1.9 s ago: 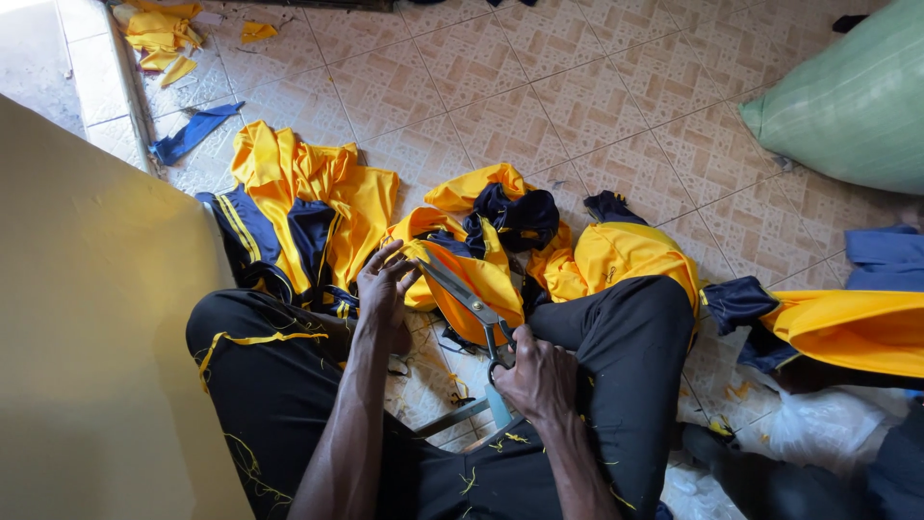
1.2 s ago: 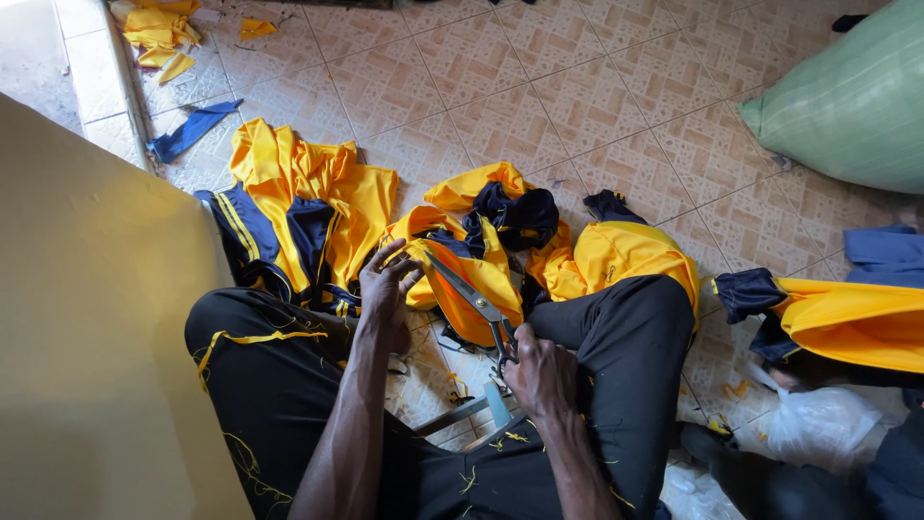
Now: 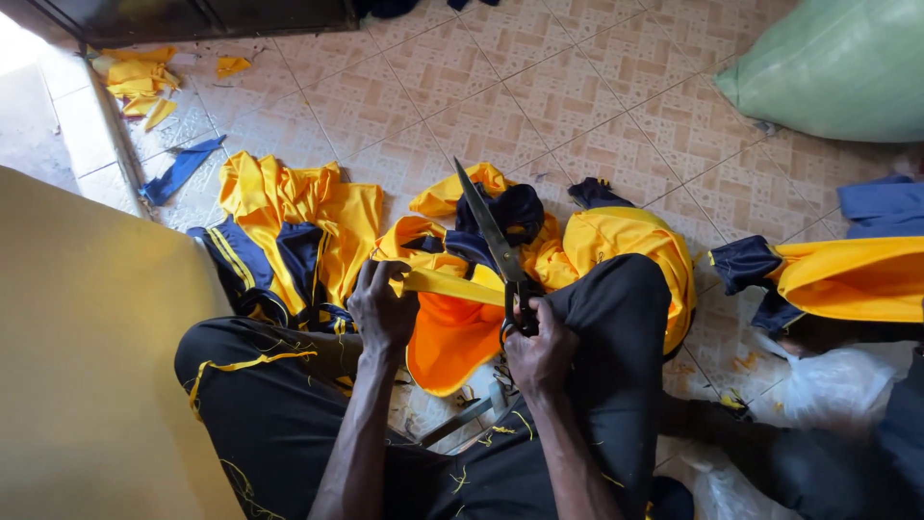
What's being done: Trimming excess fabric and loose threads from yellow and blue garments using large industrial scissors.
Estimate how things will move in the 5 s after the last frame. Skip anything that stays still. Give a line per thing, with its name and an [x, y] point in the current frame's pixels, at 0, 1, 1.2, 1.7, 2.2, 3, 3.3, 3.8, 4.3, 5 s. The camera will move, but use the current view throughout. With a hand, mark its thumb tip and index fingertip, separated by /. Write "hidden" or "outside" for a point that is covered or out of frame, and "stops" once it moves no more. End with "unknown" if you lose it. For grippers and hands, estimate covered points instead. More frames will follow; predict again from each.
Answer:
large black-handled scissors: [507, 261] [472, 289] [472, 286] [468, 299] [463, 309] [465, 307] [464, 312] [464, 314] [473, 300] [470, 279]
yellow and navy garment: [448, 321] [440, 314] [434, 303] [422, 302] [426, 305] [428, 303] [429, 305] [429, 307] [433, 305] [449, 362]
left hand: [406, 285]/[407, 270] [407, 271]/[402, 253] [416, 267]/[394, 241] [381, 252]/[382, 255] [381, 255]/[381, 262] [391, 266]/[378, 259] [395, 271]/[382, 258] [389, 264]/[377, 260] [407, 269]/[405, 256] [458, 306]/[457, 313]
right hand: [516, 307]/[514, 309] [490, 333]/[493, 326] [474, 327]/[494, 330] [482, 347]/[504, 339] [498, 354]/[500, 340] [474, 353]/[500, 345] [481, 359]/[502, 347] [470, 359]/[501, 346] [487, 347]/[494, 343] [470, 373]/[479, 352]

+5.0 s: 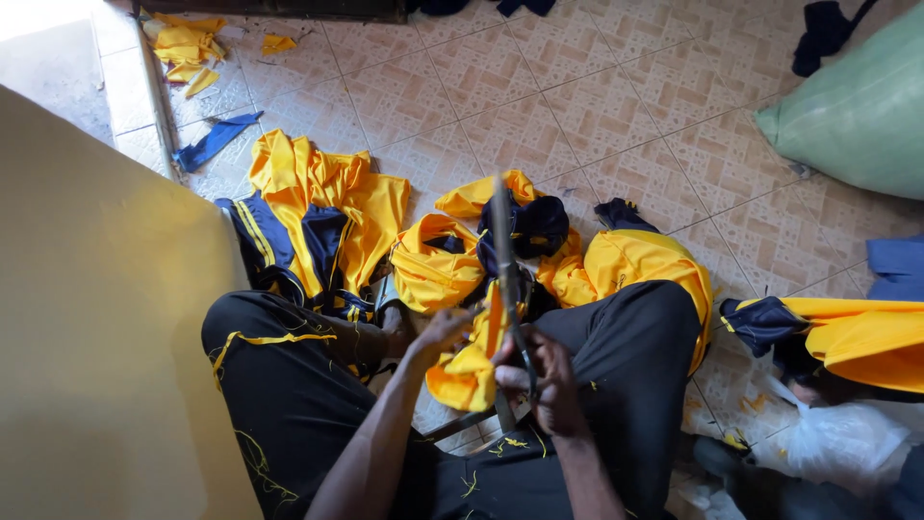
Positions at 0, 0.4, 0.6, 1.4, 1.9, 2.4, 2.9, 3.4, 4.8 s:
large black-handled scissors: [508, 282] [543, 276] [582, 250] [565, 233] [498, 262] [536, 253] [544, 249] [509, 301] [509, 278]
yellow and navy garment: [469, 361] [478, 325] [509, 283] [480, 295] [465, 298] [477, 317] [483, 332] [458, 315] [472, 306]
left hand: [481, 307]/[477, 314] [484, 306]/[494, 274] [526, 407]/[544, 378] [410, 275]/[416, 265] [432, 266]/[431, 258] [364, 249]/[348, 237] [483, 296]/[478, 308] [444, 275]/[442, 268] [460, 291]/[451, 246]
right hand: [497, 374]/[508, 355] [518, 312]/[531, 319] [555, 272]/[549, 280] [513, 309]/[526, 278] [486, 321]/[517, 320] [515, 314]/[529, 303] [524, 303]/[550, 307] [532, 355]/[538, 346] [503, 323]/[524, 324]

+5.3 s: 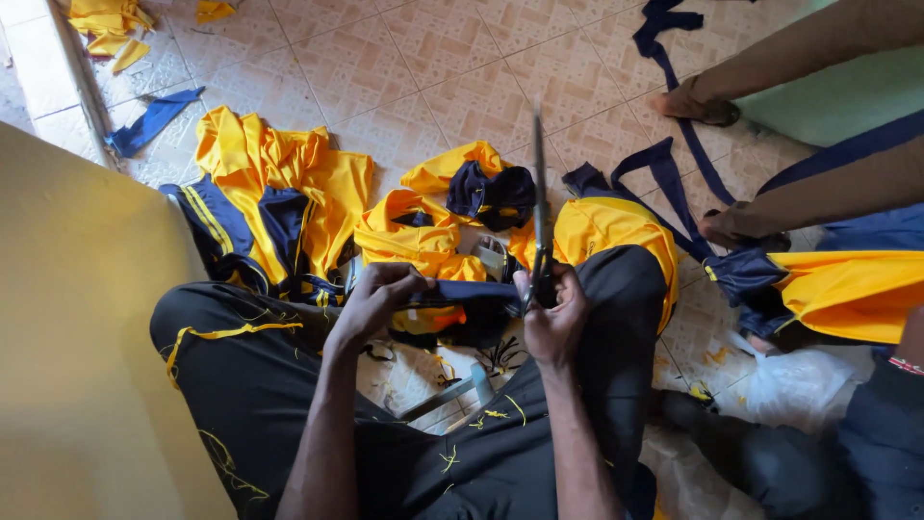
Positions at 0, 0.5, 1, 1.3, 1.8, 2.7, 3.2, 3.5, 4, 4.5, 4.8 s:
large black-handled scissors: [541, 231] [489, 266] [465, 301] [459, 304] [456, 310] [465, 303] [474, 284] [493, 261] [504, 254] [465, 283] [451, 298]
yellow and navy garment: [440, 306] [424, 293] [414, 303] [416, 307] [420, 307] [414, 301] [418, 291] [440, 295] [467, 322] [422, 292] [407, 294]
left hand: [428, 286]/[428, 298] [388, 245]/[394, 256] [367, 248]/[366, 254] [366, 262]/[367, 261] [374, 261]/[373, 256] [343, 252]/[348, 245] [359, 245]/[354, 236] [422, 272]/[421, 244] [472, 300]/[469, 288] [397, 253]/[378, 241] [381, 248]/[356, 235]
right hand: [515, 271]/[532, 272] [496, 308]/[511, 307] [498, 353]/[499, 342] [494, 354]/[497, 343] [490, 354]/[489, 350] [496, 358]/[499, 336] [504, 344]/[503, 330] [491, 312]/[495, 310] [491, 298]/[497, 302] [476, 331]/[494, 333] [461, 344]/[491, 339]

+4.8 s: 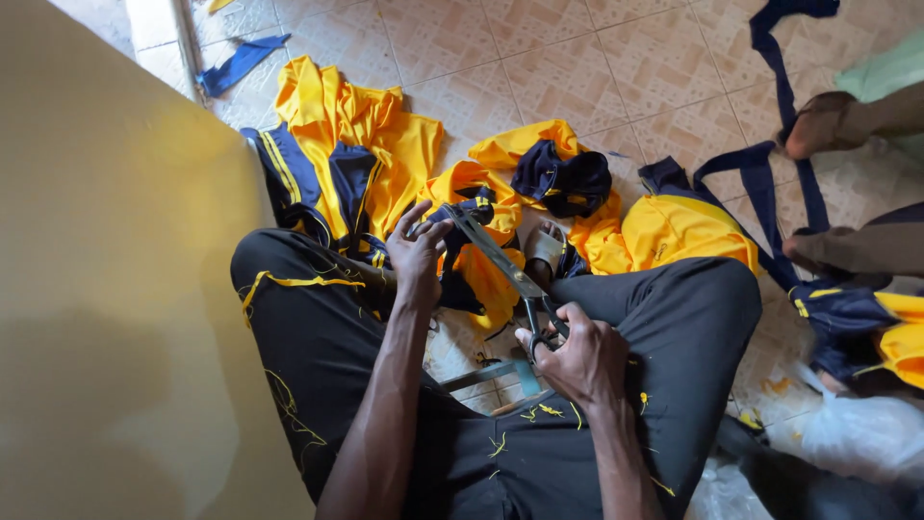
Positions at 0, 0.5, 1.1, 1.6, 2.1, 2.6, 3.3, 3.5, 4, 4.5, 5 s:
large black-handled scissors: [523, 283] [520, 287] [528, 282] [533, 278] [599, 242] [542, 261] [526, 275] [532, 271] [528, 278] [569, 255] [604, 247]
yellow and navy garment: [474, 272] [472, 275] [479, 274] [478, 275] [513, 300] [504, 296] [446, 265] [444, 265] [443, 268] [460, 266] [538, 269]
left hand: [455, 220]/[431, 203] [453, 221]/[430, 202] [471, 236]/[448, 202] [471, 245]/[452, 201] [562, 311]/[550, 283] [509, 253]/[499, 244] [474, 215]/[467, 215] [475, 214]/[468, 215] [477, 221]/[472, 223] [510, 248]/[498, 234] [541, 274]/[533, 260]
right hand: [527, 332]/[557, 332] [526, 335]/[554, 339] [549, 342]/[553, 336] [547, 330]/[560, 331] [566, 299]/[582, 295] [529, 319]/[542, 312] [524, 329]/[555, 322] [532, 324]/[560, 320] [538, 337]/[558, 326] [550, 304]/[569, 317] [580, 299]/[600, 295]

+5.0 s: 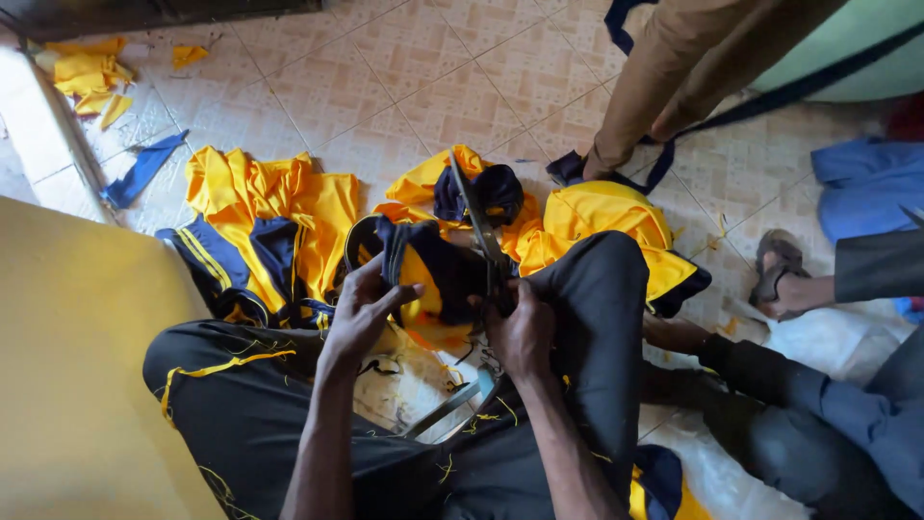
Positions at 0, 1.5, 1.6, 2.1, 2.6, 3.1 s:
large black-handled scissors: [489, 246] [533, 252] [537, 251] [541, 251] [484, 257] [430, 293]
yellow and navy garment: [430, 282] [465, 309] [466, 308] [467, 310] [437, 318] [393, 301]
left hand: [425, 286]/[415, 275] [457, 350]/[451, 329] [464, 343]/[462, 316] [442, 303]/[447, 308] [406, 279]/[402, 275] [356, 261]/[348, 235]
right hand: [482, 298]/[500, 290] [502, 279]/[511, 282] [503, 278]/[512, 282] [506, 274]/[513, 281] [459, 292]/[472, 303] [432, 341]/[465, 349]

